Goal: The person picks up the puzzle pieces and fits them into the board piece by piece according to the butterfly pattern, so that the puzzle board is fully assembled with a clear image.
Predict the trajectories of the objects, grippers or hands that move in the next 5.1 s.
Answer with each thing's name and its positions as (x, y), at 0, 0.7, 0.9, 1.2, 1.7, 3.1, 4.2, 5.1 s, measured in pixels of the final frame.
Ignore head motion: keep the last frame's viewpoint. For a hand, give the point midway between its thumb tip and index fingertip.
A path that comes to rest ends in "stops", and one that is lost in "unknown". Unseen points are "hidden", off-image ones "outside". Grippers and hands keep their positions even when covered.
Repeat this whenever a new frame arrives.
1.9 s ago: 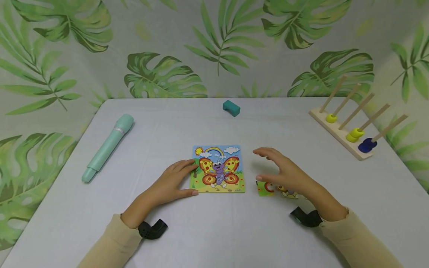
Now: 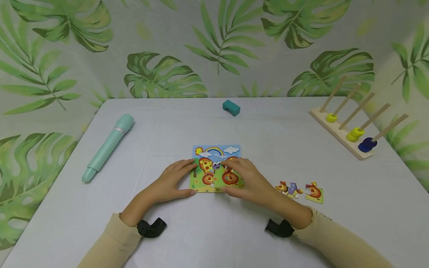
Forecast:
green puzzle piece with red wing: (226, 179) (206, 179) stops
right hand: (224, 176) (205, 178) (204, 177) (206, 177) (205, 178) (206, 178) (207, 174) (255, 164)

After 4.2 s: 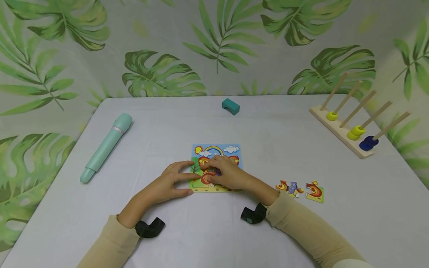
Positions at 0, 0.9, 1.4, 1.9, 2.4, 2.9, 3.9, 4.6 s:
puzzle piece with purple butterfly body: (290, 188) (290, 188) (290, 188) (289, 187) (287, 188) (246, 181) (215, 179) (218, 177)
right hand: (206, 174) (255, 164) (281, 182) (283, 188) (281, 190) (237, 182) (211, 181) (219, 175)

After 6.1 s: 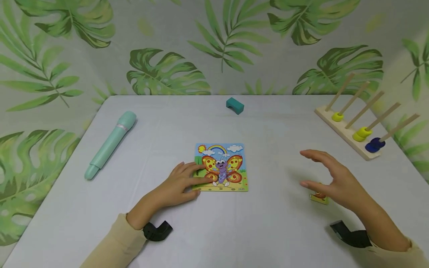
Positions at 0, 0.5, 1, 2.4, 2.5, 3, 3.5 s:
puzzle piece with red wing and yellow tab: (320, 197) (320, 197) (319, 194) (238, 179) (236, 178) stops
left hand: (209, 185) (209, 185) (209, 185) (208, 185) (209, 184) (227, 190) (228, 191)
right hand: (302, 169) (316, 186) (315, 191) (238, 180) stops

